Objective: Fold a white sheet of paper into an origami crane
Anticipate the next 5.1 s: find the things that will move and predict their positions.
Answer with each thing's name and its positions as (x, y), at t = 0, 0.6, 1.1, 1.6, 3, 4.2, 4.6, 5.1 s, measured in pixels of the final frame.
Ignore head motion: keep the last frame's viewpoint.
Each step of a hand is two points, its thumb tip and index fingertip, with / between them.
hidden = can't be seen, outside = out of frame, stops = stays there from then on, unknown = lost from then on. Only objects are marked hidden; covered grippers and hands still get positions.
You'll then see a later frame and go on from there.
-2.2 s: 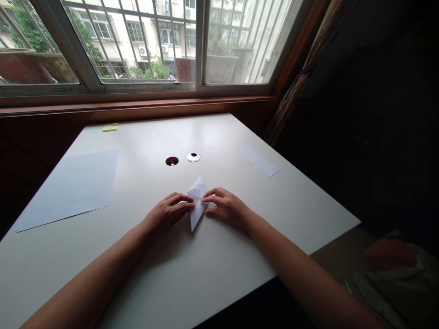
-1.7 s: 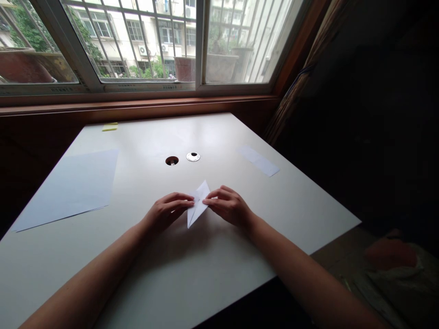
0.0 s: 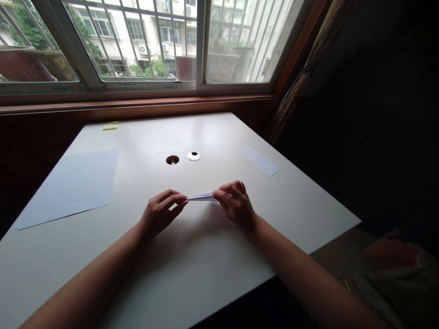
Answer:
folded white origami paper: (209, 197) (208, 198) (204, 188) (203, 199) (196, 182) (186, 190) (186, 186) (189, 178)
left hand: (184, 203)/(187, 199) (185, 203)/(188, 201) (177, 193)/(176, 195) (187, 203)/(189, 201) (184, 196)/(180, 196) (177, 190)/(178, 199) (176, 188)/(174, 176) (185, 189)/(177, 176)
right hand: (216, 197)/(213, 195) (215, 197)/(211, 193) (223, 187)/(221, 176) (218, 190)/(215, 190) (200, 189)/(199, 193) (195, 184)/(199, 192) (195, 181)/(197, 188) (199, 174)/(200, 182)

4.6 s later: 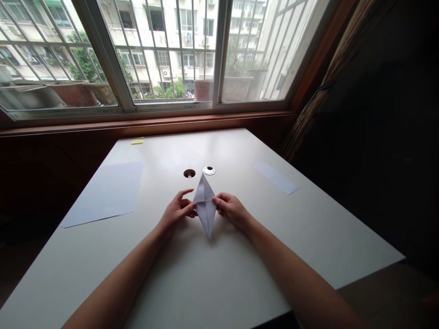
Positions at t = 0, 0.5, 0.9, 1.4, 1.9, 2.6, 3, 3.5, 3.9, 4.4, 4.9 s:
folded white origami paper: (205, 202) (208, 194) (211, 189) (211, 184) (212, 198) (207, 202) (204, 200) (198, 196) (198, 196) (199, 198) (194, 196)
left hand: (197, 203)/(194, 191) (205, 205)/(197, 191) (210, 209)/(204, 199) (193, 201)/(195, 197) (208, 223)/(220, 220) (203, 205)/(201, 214) (207, 209)/(203, 206) (203, 204)/(195, 197) (204, 205)/(196, 197) (206, 207)/(197, 196) (201, 203)/(193, 197)
right hand: (214, 198)/(215, 205) (218, 192)/(218, 199) (221, 190)/(219, 195) (223, 189)/(220, 193) (219, 195)/(219, 200) (217, 200)/(217, 204) (214, 204)/(215, 209) (209, 211)/(210, 216) (209, 214)/(209, 220) (210, 211)/(210, 216) (208, 214)/(209, 217)

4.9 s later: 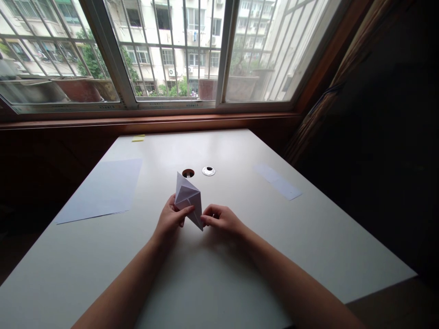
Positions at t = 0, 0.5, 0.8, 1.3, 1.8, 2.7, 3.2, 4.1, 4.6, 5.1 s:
folded white origami paper: (188, 197) (184, 194) (188, 196) (194, 199) (197, 202) (200, 210) (200, 214) (198, 209) (198, 209) (201, 212)
left hand: (194, 206)/(186, 198) (187, 199)/(184, 202) (184, 200)/(170, 188) (189, 204)/(189, 203) (194, 210)/(196, 205) (196, 214)/(201, 211) (198, 217)/(202, 214) (192, 211)/(196, 207) (192, 211)/(196, 208) (196, 216)/(201, 213)
right hand: (201, 218)/(202, 221) (204, 215)/(206, 218) (212, 204)/(213, 209) (208, 212)/(202, 207) (210, 212)/(204, 205) (209, 214)/(205, 211) (208, 216)/(204, 217) (223, 207)/(218, 209) (219, 208)/(214, 205) (211, 214)/(208, 214)

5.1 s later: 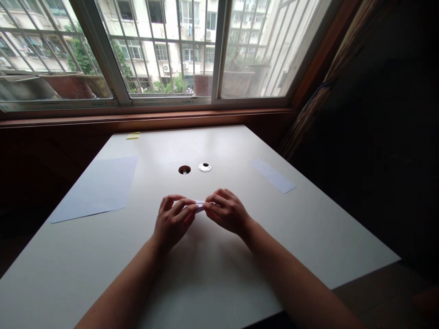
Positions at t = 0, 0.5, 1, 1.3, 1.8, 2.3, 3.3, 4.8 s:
folded white origami paper: (198, 206) (196, 203) (196, 200) (197, 202) (193, 200) (198, 201) (205, 196) (204, 201)
left hand: (193, 210)/(198, 207) (191, 208)/(194, 205) (187, 205)/(191, 202) (191, 208)/(198, 203) (185, 204)/(190, 199) (187, 204)/(190, 199) (198, 215)/(199, 205) (196, 216)/(199, 209)
right hand: (208, 208)/(205, 208) (213, 205)/(211, 206) (217, 202)/(216, 204) (211, 206)/(210, 208) (221, 195)/(214, 189) (212, 206)/(204, 202) (212, 205)/(204, 201) (210, 212)/(205, 208)

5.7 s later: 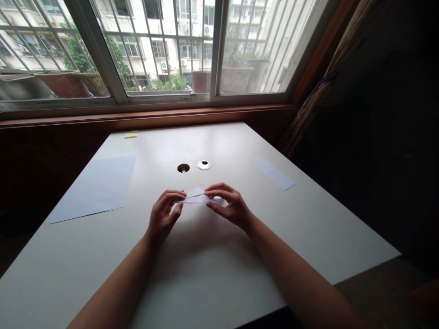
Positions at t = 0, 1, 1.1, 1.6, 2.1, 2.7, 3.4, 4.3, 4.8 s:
folded white origami paper: (196, 196) (201, 200) (201, 201) (200, 198) (198, 196) (197, 196) (200, 201) (202, 204) (208, 198)
left hand: (183, 204)/(185, 200) (191, 210)/(193, 205) (190, 210)/(193, 205) (189, 210)/(193, 207) (188, 209)/(191, 206) (188, 207)/(191, 204) (189, 206)/(191, 204) (189, 208)/(192, 209) (186, 207)/(188, 208)
right hand: (210, 205)/(205, 195) (212, 196)/(207, 195) (212, 196)/(207, 194) (210, 197)/(205, 195) (208, 206)/(202, 201) (210, 204)/(204, 198) (210, 204)/(205, 205) (210, 205)/(205, 206) (215, 199)/(209, 199)

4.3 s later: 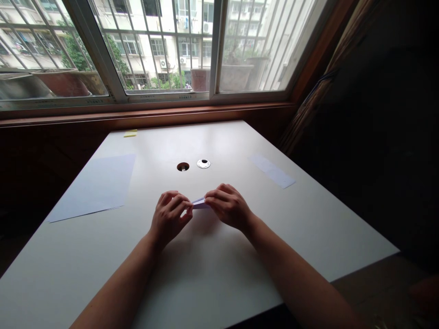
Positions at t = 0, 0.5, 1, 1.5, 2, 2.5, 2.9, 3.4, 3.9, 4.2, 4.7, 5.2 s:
folded white origami paper: (202, 203) (208, 197) (209, 196) (210, 195) (214, 191) (210, 194) (210, 196) (207, 199) (207, 197) (207, 197) (205, 202) (204, 203)
left hand: (190, 207)/(193, 208) (186, 206)/(188, 207) (185, 206)/(187, 207) (185, 206)/(187, 207) (184, 205)/(185, 200) (187, 207)/(192, 202) (188, 208)/(194, 203) (192, 213)/(200, 208) (194, 216)/(203, 213) (198, 220)/(205, 219) (200, 221)/(207, 214) (199, 220)/(205, 207)
right hand: (210, 204)/(205, 205) (215, 198)/(209, 198) (217, 195)/(211, 197) (218, 193)/(214, 195) (222, 190)/(217, 190) (218, 195)/(212, 194) (210, 207)/(205, 190) (213, 199)/(204, 195) (215, 199)/(205, 185) (220, 194)/(208, 189) (211, 203)/(206, 197) (210, 205)/(206, 198)

